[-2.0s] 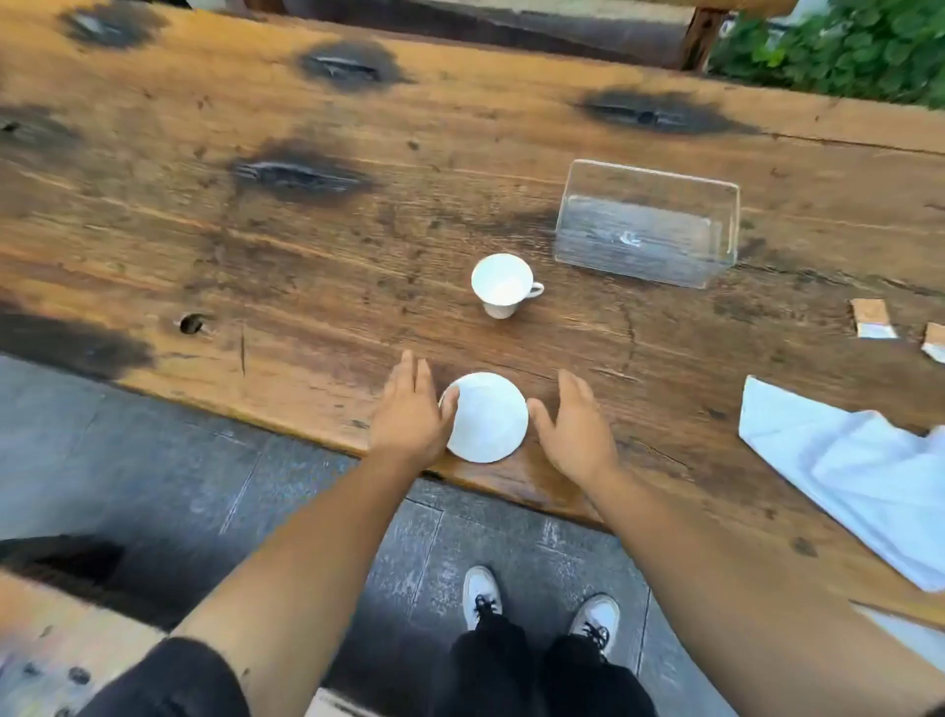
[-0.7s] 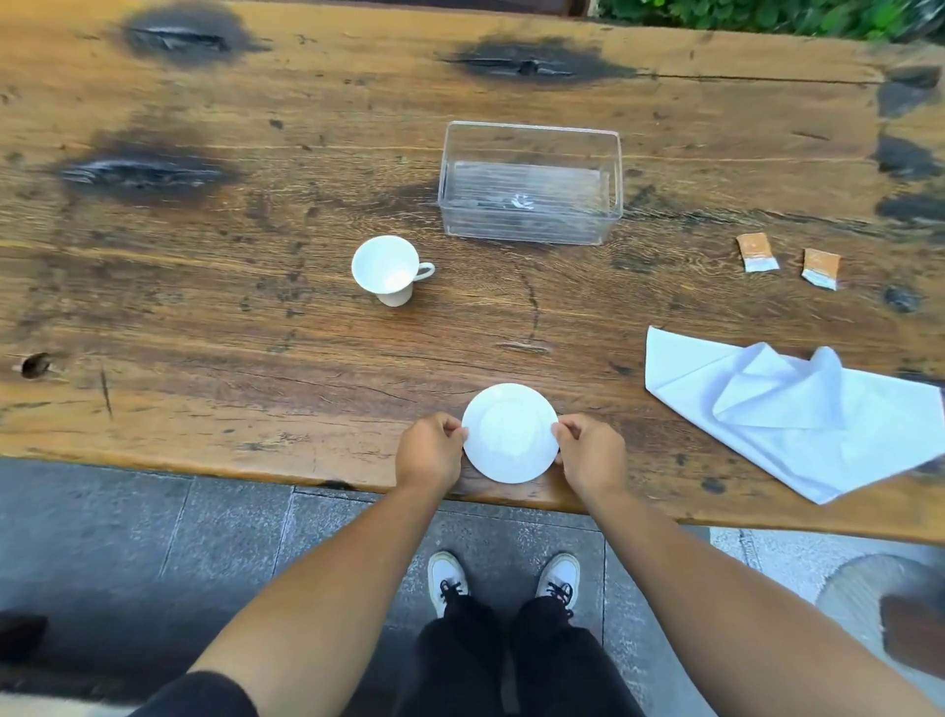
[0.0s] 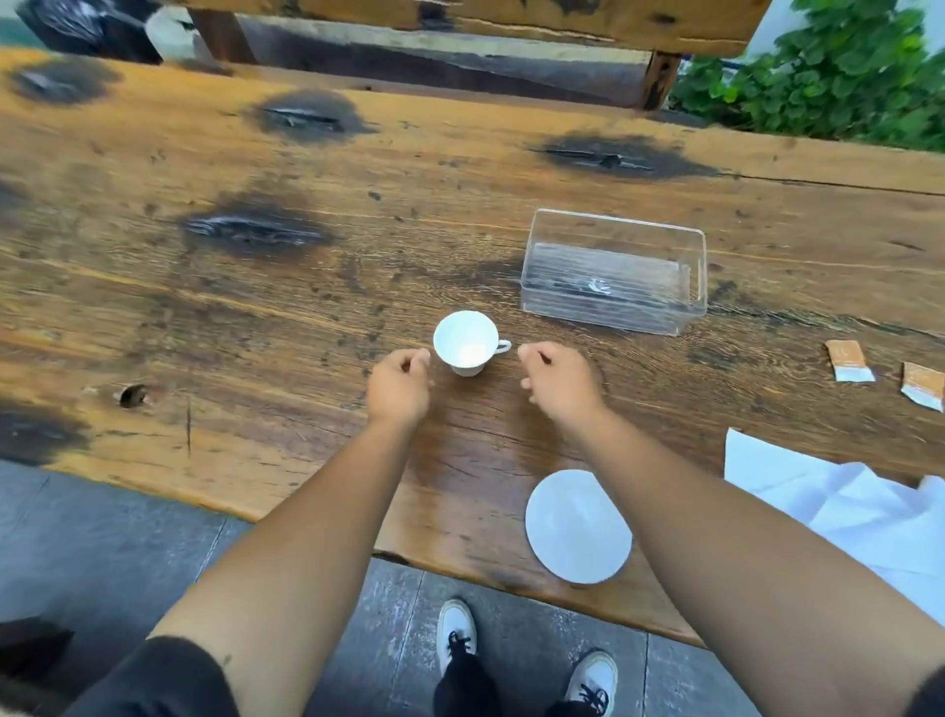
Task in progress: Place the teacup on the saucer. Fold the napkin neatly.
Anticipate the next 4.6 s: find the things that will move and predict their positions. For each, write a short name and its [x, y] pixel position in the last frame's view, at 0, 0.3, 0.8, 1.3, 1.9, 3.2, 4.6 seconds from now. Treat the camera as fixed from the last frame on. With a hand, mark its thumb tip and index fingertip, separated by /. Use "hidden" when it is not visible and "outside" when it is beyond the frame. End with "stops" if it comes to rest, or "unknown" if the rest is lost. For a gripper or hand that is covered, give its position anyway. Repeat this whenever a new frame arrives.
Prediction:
white teacup: [467, 342] [466, 339] [575, 471] [592, 530] stops
white cloth napkin: [853, 517] [853, 517] [853, 517] [853, 517] [853, 517] [919, 555] outside
left hand: [419, 352]/[429, 360] [430, 338]/[443, 338] [530, 465]/[551, 481] [550, 519]/[573, 533] [561, 500]/[542, 473] outside outside
right hand: [524, 347]/[512, 361] [499, 330]/[487, 341] [619, 471]/[598, 472] [636, 527]/[615, 536] [685, 525]/[669, 515] outside outside

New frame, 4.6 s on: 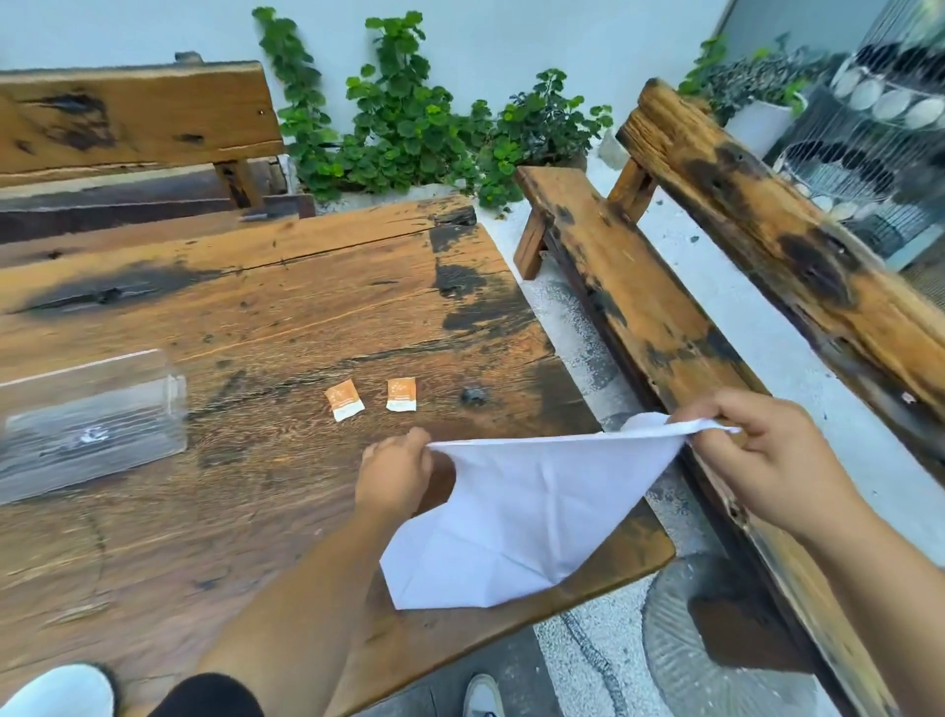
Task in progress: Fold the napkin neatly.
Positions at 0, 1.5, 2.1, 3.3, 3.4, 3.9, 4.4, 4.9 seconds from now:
white cloth napkin: [534, 510] [412, 599] [416, 570] [365, 549] [366, 563] [366, 568] [410, 578] [394, 556]
left hand: [418, 446]/[423, 448] [225, 622]/[236, 634] [348, 570]/[329, 529] [324, 629]/[305, 582] [278, 687]/[265, 641] [400, 676]/[399, 618] outside/[363, 638] [316, 568]/[315, 553]
right hand: [695, 428]/[675, 436] [553, 491]/[545, 495] [481, 523]/[490, 479] [340, 598]/[351, 591] [319, 619]/[328, 612] [424, 563]/[414, 541] [474, 688]/[470, 622] [461, 524]/[459, 517]

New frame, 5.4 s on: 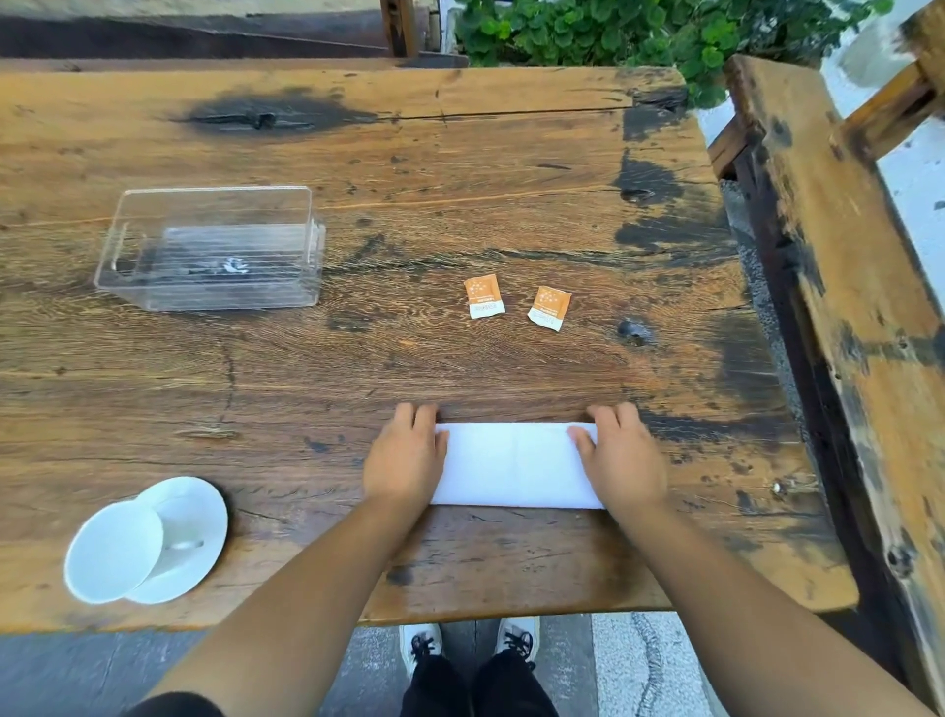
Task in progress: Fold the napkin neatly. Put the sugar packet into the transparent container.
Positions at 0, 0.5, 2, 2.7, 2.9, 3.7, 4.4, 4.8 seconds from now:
white cloth napkin: [515, 464] [511, 461] [475, 495] [476, 485] [443, 510] [323, 545] hidden hidden
left hand: [439, 432]/[430, 411] [477, 506]/[472, 453] [434, 479]/[430, 491] [469, 515]/[457, 458] [437, 541]/[432, 477] [326, 523]/[318, 466] [472, 275]/[453, 297] [468, 301]/[475, 300]
right hand: [579, 428]/[594, 413] [546, 490]/[541, 449] [512, 464]/[522, 477] [486, 513]/[496, 471] [447, 543]/[466, 498] [354, 531]/[371, 475] [550, 290]/[577, 304] [555, 297]/[573, 302]

